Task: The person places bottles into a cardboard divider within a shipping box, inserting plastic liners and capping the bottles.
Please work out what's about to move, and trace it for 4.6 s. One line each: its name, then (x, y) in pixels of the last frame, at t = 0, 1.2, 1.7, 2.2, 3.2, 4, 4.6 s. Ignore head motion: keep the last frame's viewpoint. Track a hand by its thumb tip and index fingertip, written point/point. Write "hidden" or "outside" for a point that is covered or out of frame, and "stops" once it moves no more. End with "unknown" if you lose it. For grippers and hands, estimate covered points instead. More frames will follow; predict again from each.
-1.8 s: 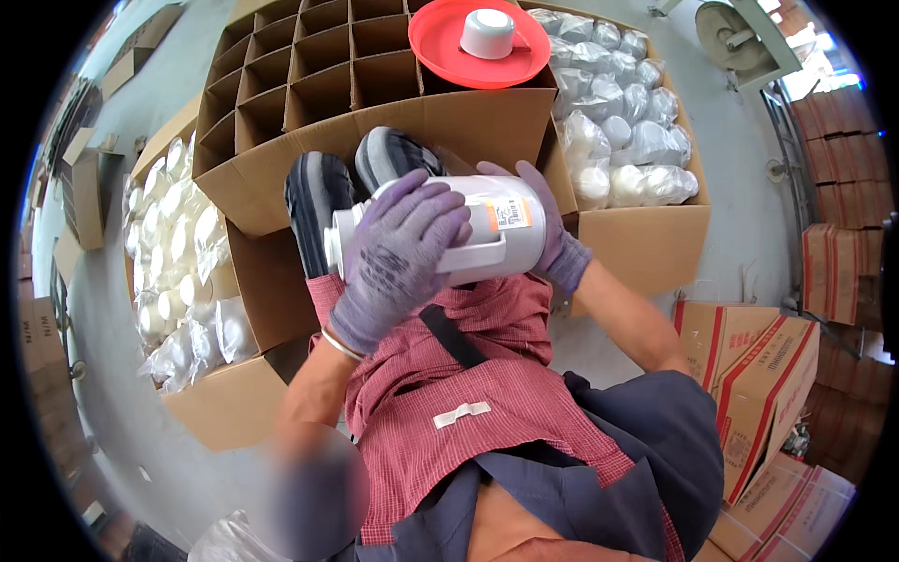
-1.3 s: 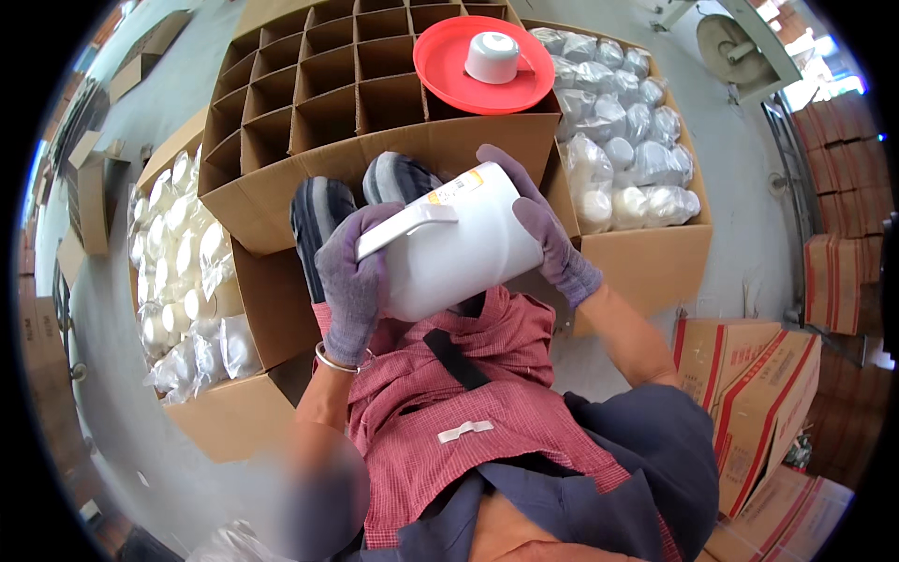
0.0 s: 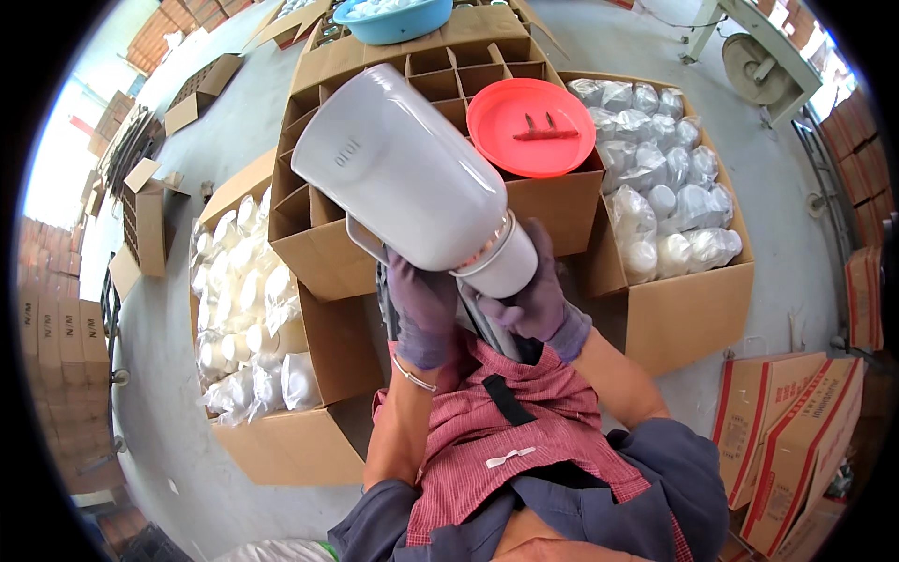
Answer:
pale lavender thermos jug: (405, 171) (313, 236) (387, 299) (391, 308) (467, 357) stops
white thermos cup lid: (503, 263) (370, 319) hidden hidden (443, 278) stops
red two-pronged wrench: (545, 133) (545, 133) (471, 163) (463, 307) (529, 128) stops
clear plastic bag: hidden hidden hidden hidden hidden (683, 185) (423, 61)
left hand: (448, 253)/(434, 228) (305, 283)/(305, 269) (333, 282)/(343, 286) (353, 267)/(363, 276) (439, 367)/(433, 318) (347, 253)/(350, 228) (487, 116)/(444, 81)
right hand: (535, 235)/(466, 251) (520, 164)/(520, 142) (456, 184)/(455, 178) (460, 293)/(443, 286) (610, 149)/(610, 140) (690, 175)/(680, 166) outside

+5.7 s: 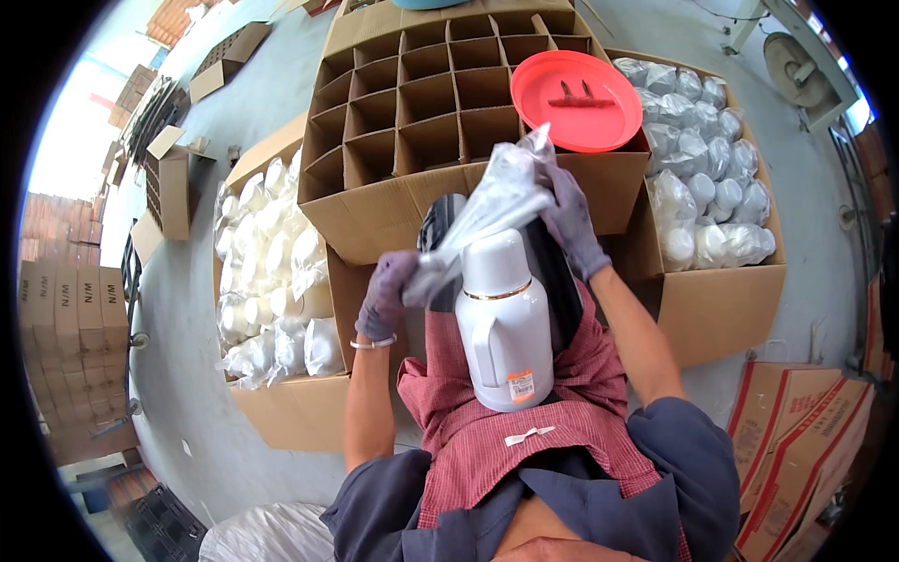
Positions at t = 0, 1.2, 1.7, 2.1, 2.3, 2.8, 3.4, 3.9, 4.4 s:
pale lavender thermos jug: (504, 341) (329, 331) (303, 323) (328, 343) stops
white thermos cup lid: (494, 263) (261, 372) (267, 320) (287, 336) (298, 344) (298, 344) hidden hidden hidden
red two-pronged wrench: (580, 101) (580, 101) (580, 101) (580, 101) (580, 101) (580, 101) (580, 101) (580, 101) (659, 114)
red plastic dish: (576, 103) (576, 103) (576, 103) (576, 103) (576, 103) (576, 103) (576, 103) (576, 103) (669, 114)
clear plastic bag: (485, 211) (317, 342) (298, 327) (328, 343) stops
cream thermos jug: hidden (264, 308) (264, 308) (264, 308) (264, 308) (295, 296) (377, 173) (438, 216) (471, 320)
left hand: (436, 288)/(426, 278) (362, 371)/(370, 359) (316, 334)/(327, 341) (325, 305)/(334, 309) (285, 304)/(285, 305) (291, 316)/(292, 321) (398, 252)/(385, 242) (432, 291)/(428, 283) (361, 245)/(361, 220)
right hand: (534, 198)/(543, 165) (393, 318)/(365, 298) (403, 306)/(381, 293) (399, 322)/(382, 309) (394, 320)/(379, 306) (381, 318)/(365, 300) (472, 247)/(448, 228) (547, 275)/(545, 226) (662, 159)/(663, 153)

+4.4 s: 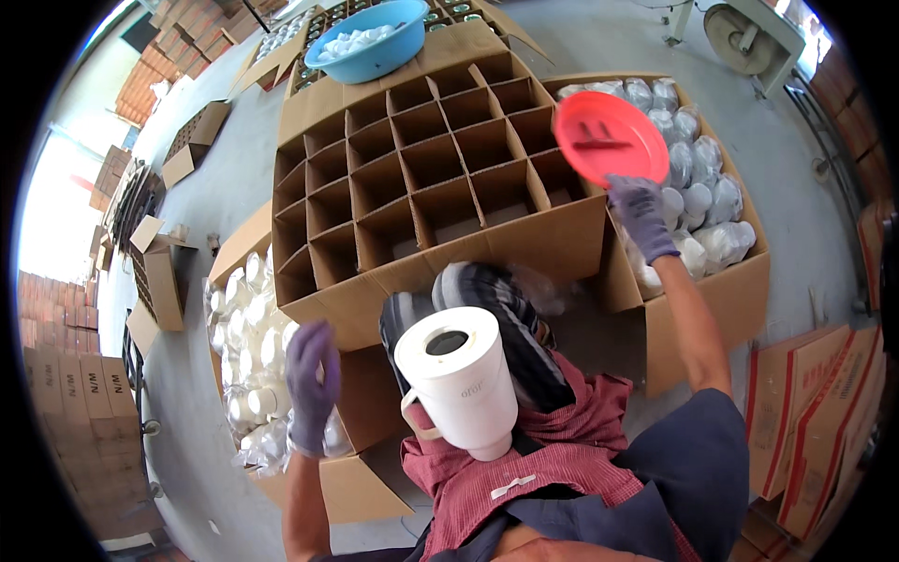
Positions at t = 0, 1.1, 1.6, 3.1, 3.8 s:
red two-pronged wrench: (601, 143) (665, 180) stops
red plastic dish: (611, 140) (667, 183) stops
empty cardboard box with dividers: (428, 183) (419, 197) (418, 184) (186, 254) (186, 254)
bunch of crumpled clear plastic bags: (541, 291) (541, 291) (541, 291) (541, 291) (475, 299)
left hand: (334, 352)/(328, 330) (369, 312)/(363, 298) (366, 290)/(353, 287) (279, 262)/(272, 249) (303, 273)/(311, 269)
right hand: (612, 189)/(613, 183) (378, 70)/(390, 45) (528, 240)/(518, 201) (493, 209)/(496, 190) (500, 278)/(506, 271)

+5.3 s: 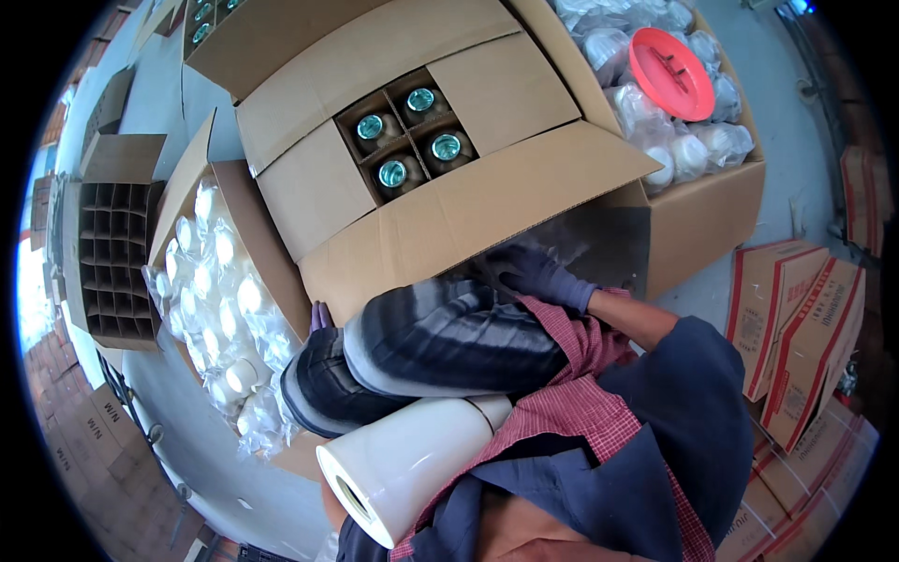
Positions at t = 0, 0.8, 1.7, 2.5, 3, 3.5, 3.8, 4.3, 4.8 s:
bunch of crumpled clear plastic bags: (534, 246) (468, 255) (479, 266) (440, 245) (481, 240) (478, 208) (520, 199) (495, 189) (466, 200)
right hand: (502, 286)/(494, 261) (444, 235)/(434, 221) (494, 258)/(478, 247) (432, 203)/(423, 196) (485, 200)/(480, 198) (448, 208)/(445, 204) (496, 209)/(490, 206) (468, 216)/(471, 212) (457, 148)/(459, 138)

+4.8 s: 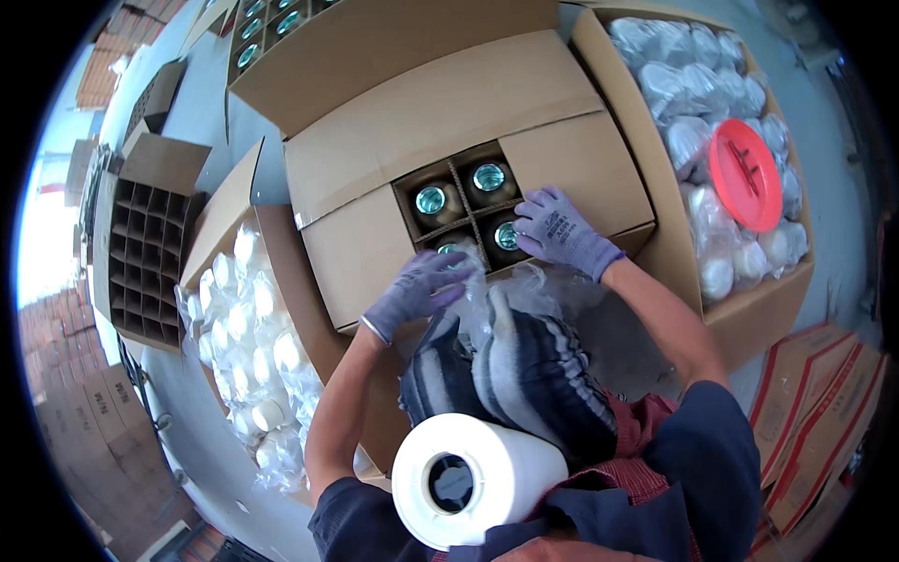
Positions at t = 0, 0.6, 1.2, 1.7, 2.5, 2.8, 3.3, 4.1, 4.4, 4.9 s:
cardboard box of glass flask liners: (466, 204) (463, 175) (445, 184) (423, 174) stops
bunch of crumpled clear plastic bags: (523, 292) (523, 292) (499, 309) (505, 315) stops
blue plastic basin: hidden hidden hidden outside outside outside (429, 175) (467, 191) (481, 194) (461, 197)
smartphone in red case: hidden hidden hidden hidden hidden outside (477, 97) (501, 131) (513, 162) (568, 84)
pile of white plastic stoppers: hidden hidden hidden hidden outside outside (483, 177) (498, 198) (511, 193) (489, 197)
left hand: (456, 293)/(468, 274) (462, 269)/(463, 238) (425, 282)/(412, 282) (388, 260)/(372, 235) (422, 257)/(403, 226) (417, 254)/(397, 225) (417, 258)/(414, 232) (450, 274)/(435, 257) (446, 275)/(442, 257) (469, 280)/(449, 254)
right hand: (522, 241)/(524, 229) (697, 149)/(702, 147) (525, 307)/(525, 297) (436, 81)/(433, 69) outside outside (609, 225)/(607, 217) (523, 155)/(532, 148) (513, 157)/(518, 151) (578, 73)/(599, 73)

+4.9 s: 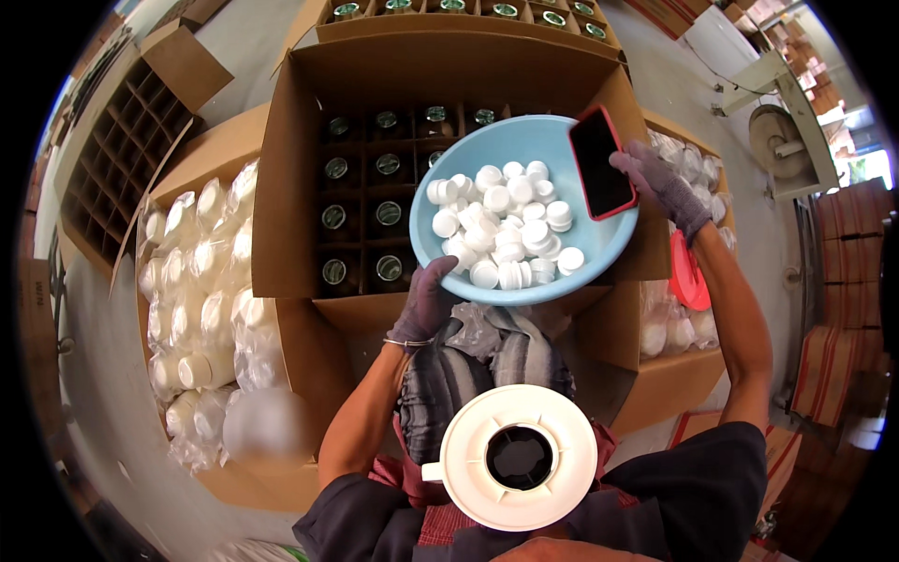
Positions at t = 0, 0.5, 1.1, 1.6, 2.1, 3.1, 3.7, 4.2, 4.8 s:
cream thermos jug: (518, 457) (518, 457) (518, 457) (518, 457) (518, 457) (518, 457) (500, 489) (500, 463) (500, 463)
blue plastic basin: (523, 211) (548, 211) (589, 237) (613, 195) outside (825, 507) (825, 507) hidden hidden
smartphone in red case: (601, 163) (615, 151) (655, 162) (707, 174) (726, 230) outside hidden hidden hidden
pile of white plastic stoppers: (503, 225) (511, 202) (468, 168) stops
white plastic stopper: hidden hidden hidden hidden (551, 198) hidden hidden (539, 223) (554, 258)
white plastic stopper: hidden hidden (459, 227) (459, 227) (459, 227) (459, 227) (459, 227) (459, 227) (455, 258)
left hand: (467, 287)/(461, 258) (476, 248)/(496, 239) (507, 266)/(529, 274) (513, 230)/(524, 236) outside (627, 519)/(657, 444) (554, 470)/(569, 428) (491, 338)/(508, 316) (459, 270)/(452, 249)
right hand: (613, 159)/(624, 164) (621, 132)/(633, 140) (661, 150)/(679, 156) (738, 186)/(723, 171) (755, 260)/(745, 230) outside (758, 450)/(762, 434) (527, 239)/(529, 212) (540, 267)/(553, 252)

